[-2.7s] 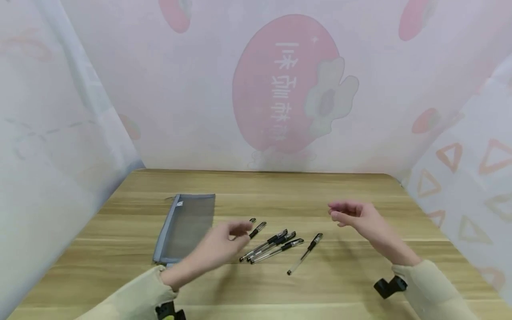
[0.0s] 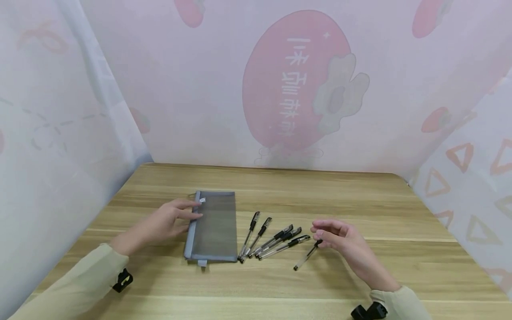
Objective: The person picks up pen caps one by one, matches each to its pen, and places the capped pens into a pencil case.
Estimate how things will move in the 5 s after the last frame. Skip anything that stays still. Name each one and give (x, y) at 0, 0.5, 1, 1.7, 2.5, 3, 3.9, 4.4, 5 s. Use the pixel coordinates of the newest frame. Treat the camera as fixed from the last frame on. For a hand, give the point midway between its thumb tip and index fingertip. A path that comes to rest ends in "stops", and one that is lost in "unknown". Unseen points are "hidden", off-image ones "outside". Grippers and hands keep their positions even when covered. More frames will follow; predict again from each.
gray mesh pencil case: (214, 227) (212, 227) (204, 224) (205, 224) (193, 229) (193, 229) (194, 226) (196, 226) (200, 226)
left hand: (189, 220) (187, 224) (189, 230) (195, 225) (202, 222) (203, 228) (200, 219) (199, 212) (199, 210)

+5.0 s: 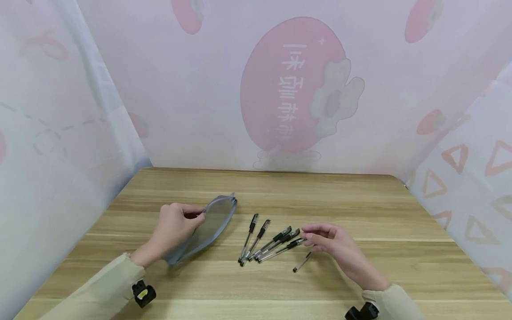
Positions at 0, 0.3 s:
right hand: (297, 232) (282, 231)

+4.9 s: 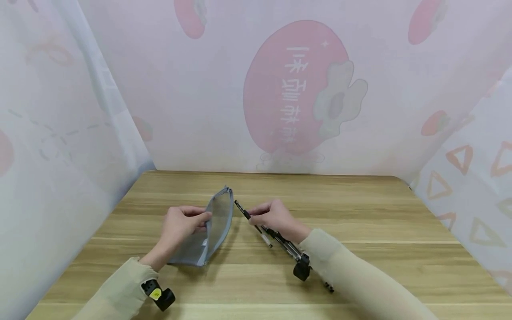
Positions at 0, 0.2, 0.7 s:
gray mesh pencil case: (204, 230) (207, 230) (216, 232)
black capped gel pen: (253, 223) (248, 222) (236, 220)
left hand: (203, 213) (205, 214) (215, 218)
right hand: (240, 216) (237, 214) (228, 213)

